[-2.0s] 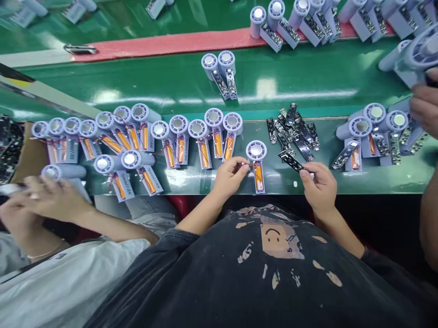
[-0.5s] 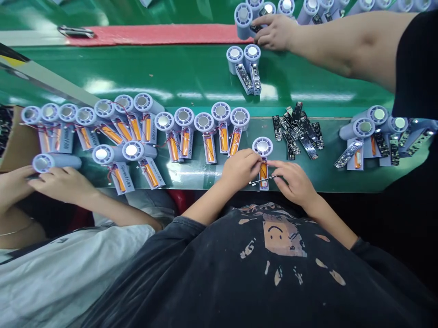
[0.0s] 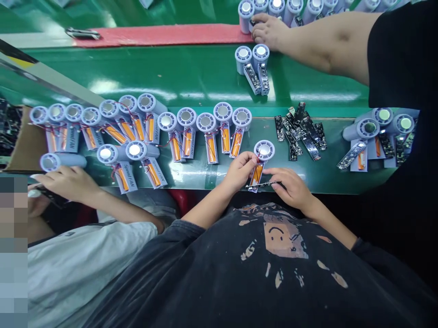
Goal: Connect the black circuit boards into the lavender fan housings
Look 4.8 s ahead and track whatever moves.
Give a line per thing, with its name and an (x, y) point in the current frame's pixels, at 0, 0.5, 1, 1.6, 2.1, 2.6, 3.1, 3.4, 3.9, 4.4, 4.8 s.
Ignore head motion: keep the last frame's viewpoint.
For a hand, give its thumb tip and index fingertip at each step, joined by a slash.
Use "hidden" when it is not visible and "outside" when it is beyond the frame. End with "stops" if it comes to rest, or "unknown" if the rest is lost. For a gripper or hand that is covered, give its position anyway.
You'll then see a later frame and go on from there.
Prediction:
black circuit board: (264, 184) (264, 183) (282, 189) (267, 172) (257, 171) (239, 178) (243, 167) (246, 167) (248, 168) (250, 172) (252, 172)
left hand: (257, 158)/(256, 162) (254, 170)/(263, 170) (260, 165)/(261, 167) (253, 169)/(258, 167) (258, 170)/(257, 166) (238, 170)/(234, 161) (257, 171)/(252, 162) (256, 171)/(254, 163) (261, 169)/(254, 160) (253, 173)/(261, 167) (253, 172)/(261, 168)
right hand: (271, 183)/(269, 184) (271, 180)/(268, 183) (293, 188)/(288, 188) (278, 172)/(276, 175) (265, 182)/(259, 178) (265, 167)/(261, 164) (261, 168)/(257, 170) (260, 169)/(259, 171) (262, 167)/(258, 169) (263, 167)/(260, 170) (263, 167)/(264, 174)

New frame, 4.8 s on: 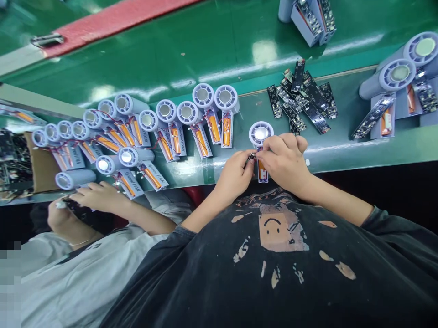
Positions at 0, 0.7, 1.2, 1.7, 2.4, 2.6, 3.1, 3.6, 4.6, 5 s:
left hand: (251, 159)/(259, 154) (259, 152)/(252, 144) (263, 156)/(252, 147) (253, 156)/(259, 150) (252, 157)/(253, 147) (247, 159)/(249, 148) (258, 161)/(261, 160) (252, 161)/(255, 161) (258, 163)/(262, 163) (254, 162)/(260, 156)
right hand: (260, 152)/(263, 159) (256, 155)/(258, 158) (257, 152)/(257, 155) (259, 151)/(259, 155) (264, 160)/(265, 145) (276, 153)/(273, 156) (264, 165)/(262, 163) (279, 148)/(280, 150) (272, 159)/(266, 163) (263, 161)/(262, 158)

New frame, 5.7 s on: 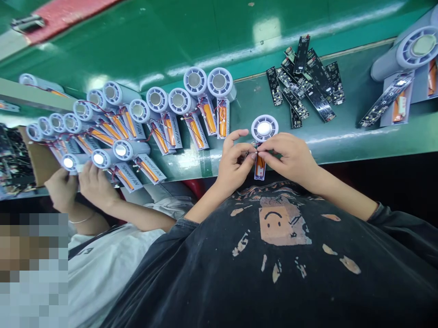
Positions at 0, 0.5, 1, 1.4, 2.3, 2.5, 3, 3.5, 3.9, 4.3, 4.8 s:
black circuit board: (253, 148) (252, 149) (252, 149) (254, 149) (249, 155) (253, 153) (253, 151) (253, 149) (251, 160) (253, 151) (255, 154)
left hand: (255, 154)/(255, 153) (254, 152)/(254, 150) (254, 150)/(250, 138) (257, 152)/(254, 145) (251, 152)/(251, 146) (252, 154)/(257, 154) (259, 153)/(259, 156) (260, 153)/(258, 156) (258, 148)/(258, 156) (256, 153)/(250, 139) (258, 155)/(259, 148)
right hand: (260, 152)/(257, 155) (260, 151)/(254, 153) (261, 147)/(258, 151) (261, 145)/(262, 153) (271, 157)/(266, 156) (268, 157)/(264, 158) (262, 155)/(260, 154) (261, 153)/(257, 154) (259, 154)/(256, 153) (264, 149)/(259, 151) (263, 149)/(262, 153)

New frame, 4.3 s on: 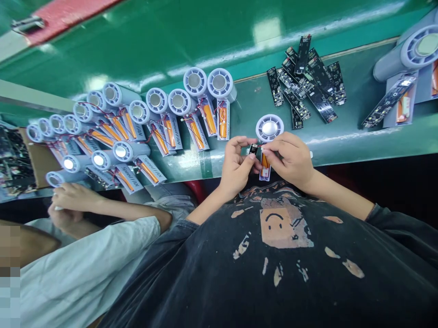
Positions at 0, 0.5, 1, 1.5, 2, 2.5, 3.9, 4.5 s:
black circuit board: (253, 152) (256, 156) (257, 155) (263, 158) (258, 152) (259, 154) (277, 174) (284, 171)
left hand: (257, 154)/(250, 140) (258, 157)/(260, 149) (259, 157)/(262, 150) (265, 163)/(266, 154) (261, 155)/(257, 146) (262, 158)/(262, 147) (273, 161)/(282, 147) (266, 155)/(268, 156)
right hand: (265, 150)/(260, 153) (264, 150)/(263, 155) (267, 149)/(264, 155) (267, 151)/(275, 147) (264, 151)/(266, 152) (267, 147)/(265, 152) (268, 177)/(269, 179) (279, 172)/(271, 175)

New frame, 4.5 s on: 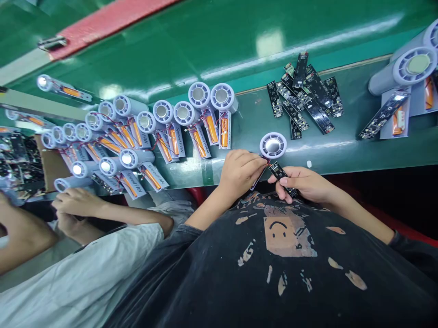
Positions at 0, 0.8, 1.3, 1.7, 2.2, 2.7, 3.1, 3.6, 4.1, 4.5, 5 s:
lavender fan housing with orange battery: (268, 156) (269, 156) (268, 156) (270, 157) (279, 144) (280, 146) (277, 151) (275, 156) (277, 160) (273, 161) (272, 159)
black circuit board: (283, 179) (283, 173) (281, 169) (280, 170) (291, 162) (294, 159) (291, 162) (294, 167) (293, 168) (287, 170) (285, 166)
left hand: (265, 164)/(267, 164) (265, 163)/(266, 160) (263, 159)/(263, 161) (259, 171)/(264, 164) (268, 161)/(279, 153) (269, 147)/(293, 122) (267, 152)/(287, 121) (267, 152)/(283, 130) (266, 155)/(282, 136) (267, 159)/(272, 142) (269, 161)/(270, 144)
right hand: (278, 181)/(270, 183) (282, 173)/(279, 176) (278, 170)/(282, 176) (279, 173)/(283, 180) (289, 163)/(289, 167) (293, 162)/(292, 167) (290, 165)/(283, 156) (288, 168)/(282, 157) (289, 169)/(283, 159) stops

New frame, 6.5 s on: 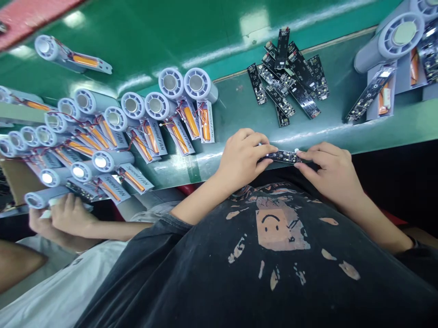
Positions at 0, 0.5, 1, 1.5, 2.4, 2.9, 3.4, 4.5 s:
lavender fan housing with orange battery: (264, 155) (272, 148) (354, 73) (376, 59) stops
black circuit board: (284, 158) (289, 155) (363, 89) (384, 71) (383, 82) stops
lavender fan housing with orange battery: (201, 99) (201, 99) (201, 99) (201, 99) (197, 97) (208, 105) (234, 126) (243, 146)
black circuit board: (281, 114) (281, 114) (281, 114) (281, 114) (286, 113) (289, 130) (292, 140) hidden
left hand: (270, 158)/(275, 151) (258, 166)/(264, 146) (251, 163)/(259, 156) (235, 157)/(243, 152) (204, 144)/(219, 131) (251, 145)/(254, 146) (232, 127)/(240, 125) (250, 158)/(254, 154)
right hand: (298, 162)/(294, 159) (285, 158)/(284, 149) (347, 98)/(357, 90) (348, 88)/(379, 60) (296, 125)/(292, 126) (293, 141)/(290, 144) (298, 147)/(293, 147) (267, 143)/(260, 145)

